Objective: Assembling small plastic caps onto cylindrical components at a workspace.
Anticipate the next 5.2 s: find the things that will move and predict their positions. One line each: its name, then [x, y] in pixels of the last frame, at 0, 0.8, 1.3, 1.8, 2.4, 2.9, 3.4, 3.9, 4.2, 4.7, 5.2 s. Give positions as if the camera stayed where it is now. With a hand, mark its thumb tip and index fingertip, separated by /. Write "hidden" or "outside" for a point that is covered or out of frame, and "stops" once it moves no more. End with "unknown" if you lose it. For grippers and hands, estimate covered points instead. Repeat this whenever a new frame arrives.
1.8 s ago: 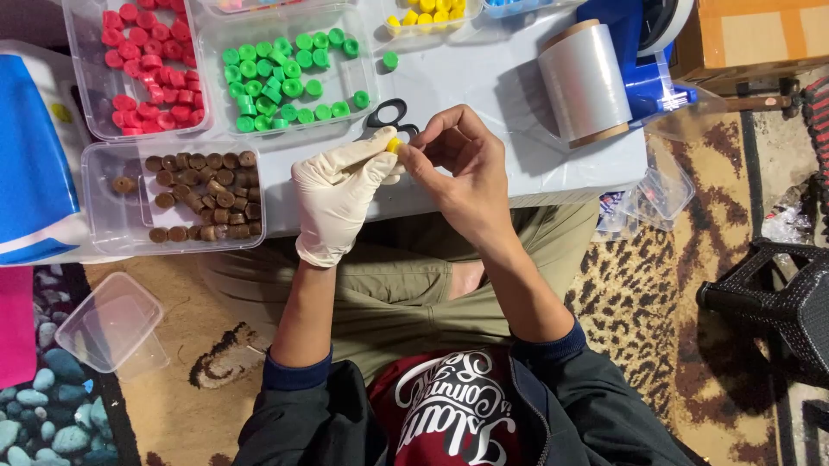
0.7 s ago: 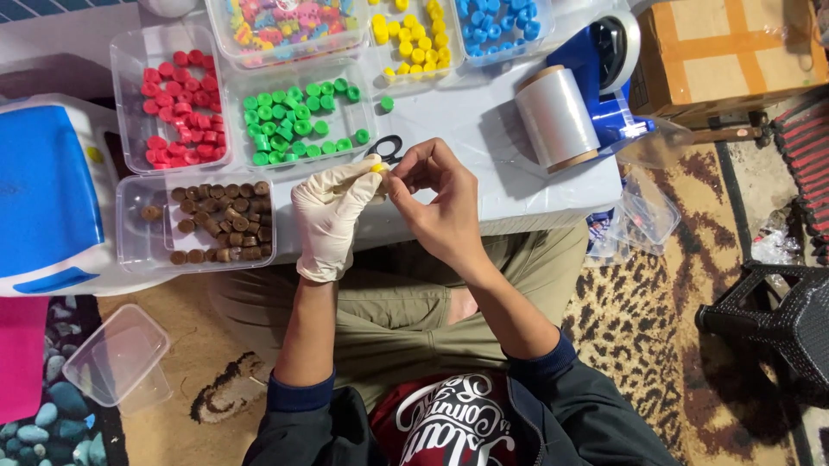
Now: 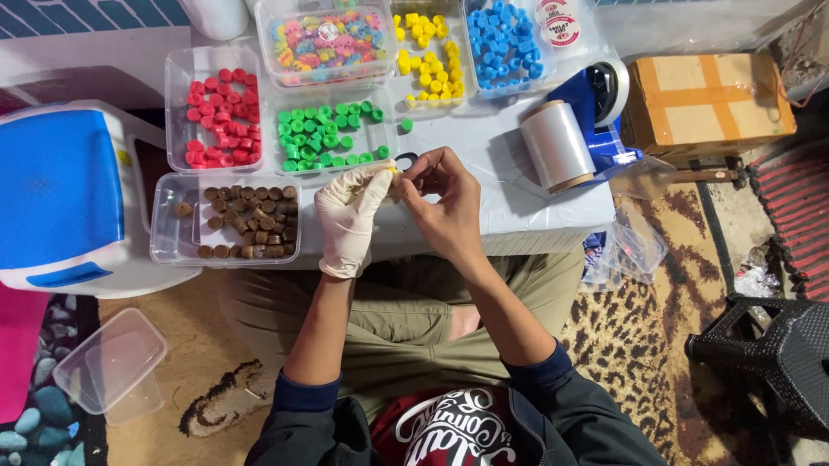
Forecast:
yellow plastic cap: [391, 167] [396, 172] [399, 175] [401, 176] [402, 174] [408, 183] [414, 191] stops
left hand: [388, 174]/[386, 163] [397, 179]/[395, 164] [409, 187]/[398, 165] [409, 183]/[401, 164] [405, 183]/[396, 162] [415, 194]/[408, 180] [413, 191]/[408, 175] [413, 195]/[405, 168] [416, 203]/[408, 174] [413, 198]/[404, 172] [409, 199]/[400, 168]
right hand: [396, 178]/[408, 176] [393, 174]/[400, 171] [403, 167]/[406, 170] [406, 164]/[405, 171] [409, 167]/[409, 169] [418, 179]/[405, 177] [413, 182]/[409, 181] [415, 187]/[412, 182] [419, 188]/[414, 186] [416, 189]/[412, 182] [413, 192]/[411, 181]

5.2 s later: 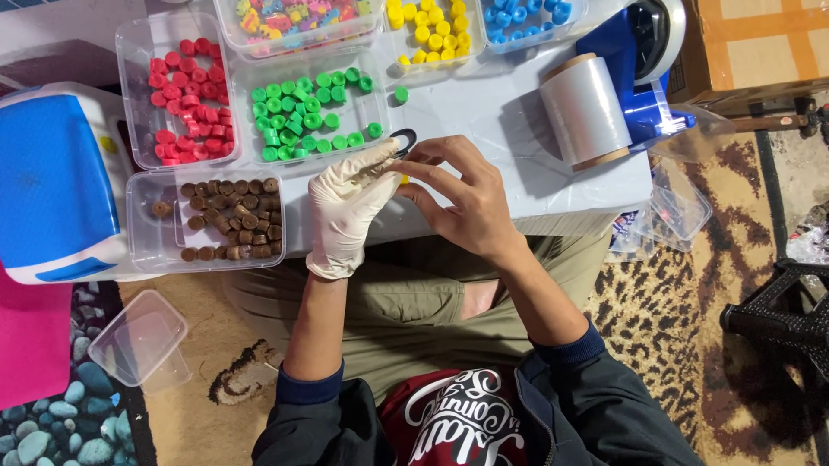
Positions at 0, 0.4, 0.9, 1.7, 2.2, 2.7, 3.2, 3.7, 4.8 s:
right hand: [399, 179]/[393, 168] [396, 182]/[385, 171] [388, 182]/[375, 169] [393, 179]/[384, 153] [385, 185]/[381, 160] [386, 188]/[379, 168] [388, 186]/[383, 173] [389, 189]/[389, 172] [391, 189]/[392, 168]

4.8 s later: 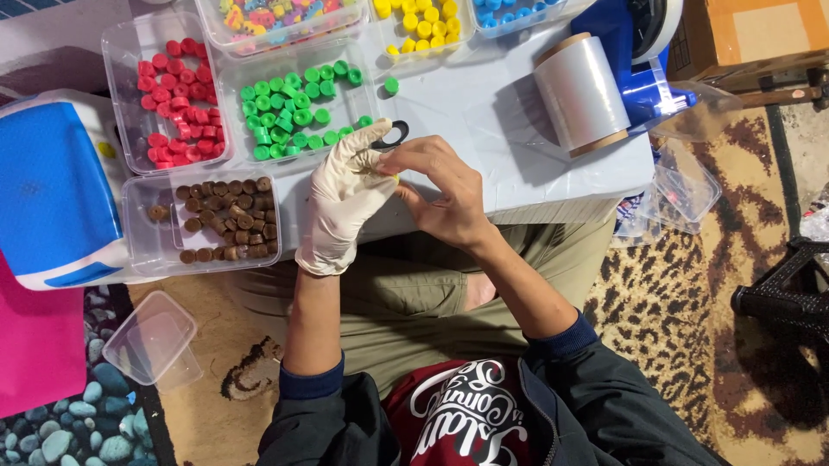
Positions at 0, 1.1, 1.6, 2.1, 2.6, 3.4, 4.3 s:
yellow plastic cap: [395, 179] hidden [392, 176] [393, 177] [391, 170] [394, 162] [382, 156]
left hand: [399, 185]/[383, 128] [394, 178]/[375, 125] [394, 178]/[376, 125] [393, 177]/[377, 129] [357, 163]/[366, 127] [405, 176]/[390, 142] [393, 167]/[377, 135]
right hand: [384, 179]/[383, 158] [379, 181]/[374, 164] [379, 179]/[377, 162] [381, 177]/[381, 149] [382, 175]/[382, 148] [395, 158]/[392, 148] [397, 173]/[379, 145]

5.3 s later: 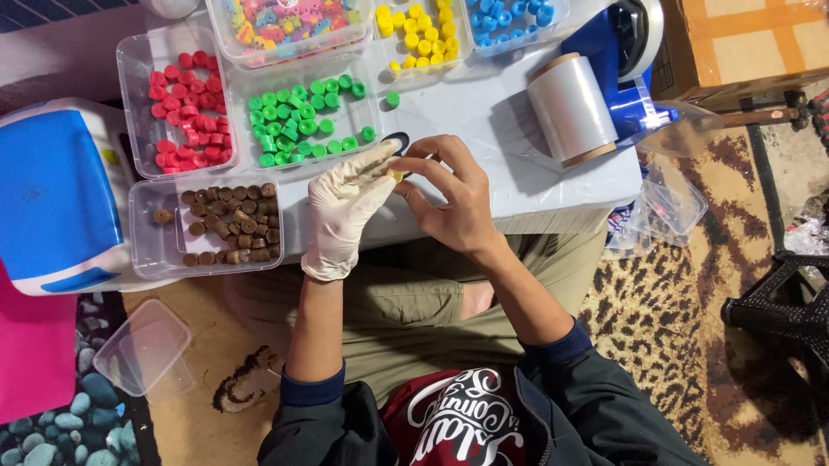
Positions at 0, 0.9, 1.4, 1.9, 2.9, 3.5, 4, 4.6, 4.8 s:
right hand: [396, 174]/[389, 164] [394, 175]/[395, 178] [395, 172]/[394, 171] [391, 179]/[395, 169] [404, 174]/[392, 167] [403, 176]/[387, 167] [402, 178]/[386, 170] [398, 165]/[397, 163] [405, 155]/[398, 155]

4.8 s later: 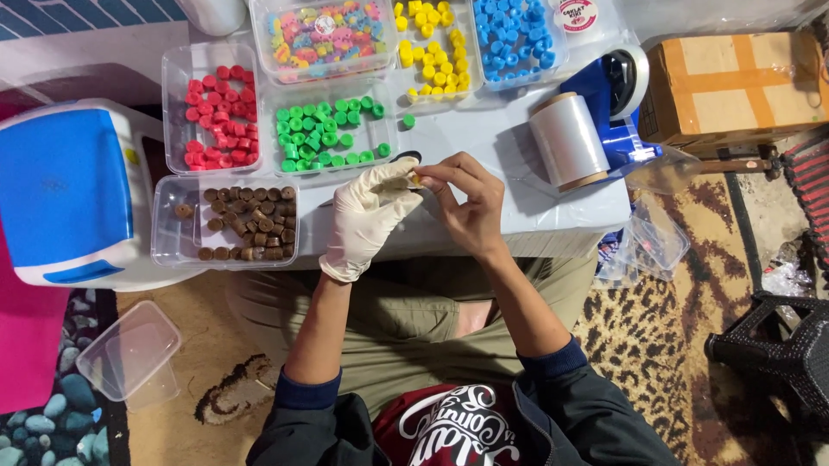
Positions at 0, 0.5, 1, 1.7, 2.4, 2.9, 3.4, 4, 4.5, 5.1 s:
yellow plastic cap: [416, 179] [408, 175] [412, 180] [414, 184] [459, 137] hidden hidden hidden [411, 132] [406, 124]
left hand: [420, 201]/[410, 166] [415, 186]/[404, 163] [409, 182]/[404, 164] [414, 188]/[398, 174] [384, 180]/[392, 165] stops
right hand: [423, 172]/[417, 172] [423, 178]/[405, 167] [414, 182]/[412, 174] [407, 190]/[404, 172] [460, 145]/[461, 131] [453, 120]/[447, 113] [442, 130]/[436, 117] [420, 137]/[419, 127] [420, 144]/[418, 122] [413, 132]/[408, 112]

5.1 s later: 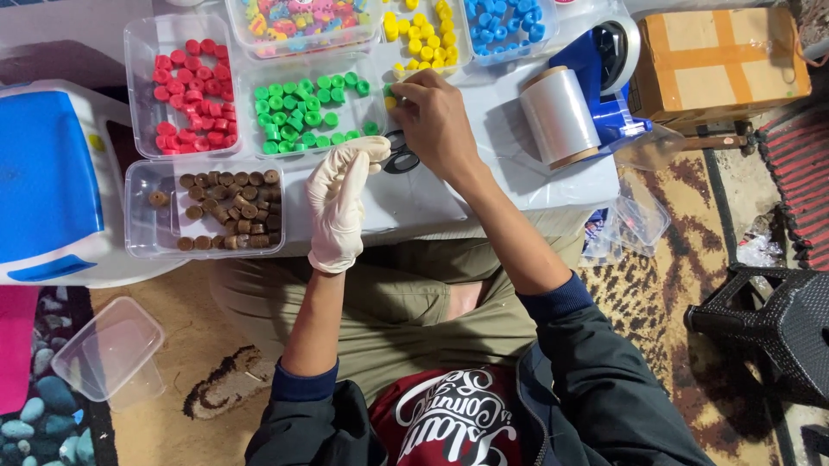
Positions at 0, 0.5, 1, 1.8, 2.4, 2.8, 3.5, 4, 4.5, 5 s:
left hand: [365, 160]/[379, 149] [364, 152]/[383, 149] [392, 200]/[398, 165] [370, 201]/[385, 176] [398, 186]/[422, 172] [418, 203]/[417, 173] [406, 194]/[400, 153] [407, 198]/[401, 158] [377, 184]/[379, 133] [385, 209]/[369, 137]
right hand: [398, 111]/[392, 89] [421, 124]/[413, 107] [437, 221]/[430, 200] [445, 218]/[436, 209] [429, 197]/[410, 186] [417, 187]/[404, 182] [411, 185]/[401, 153] [408, 179]/[400, 152] [417, 185]/[401, 165] [416, 173]/[393, 153]

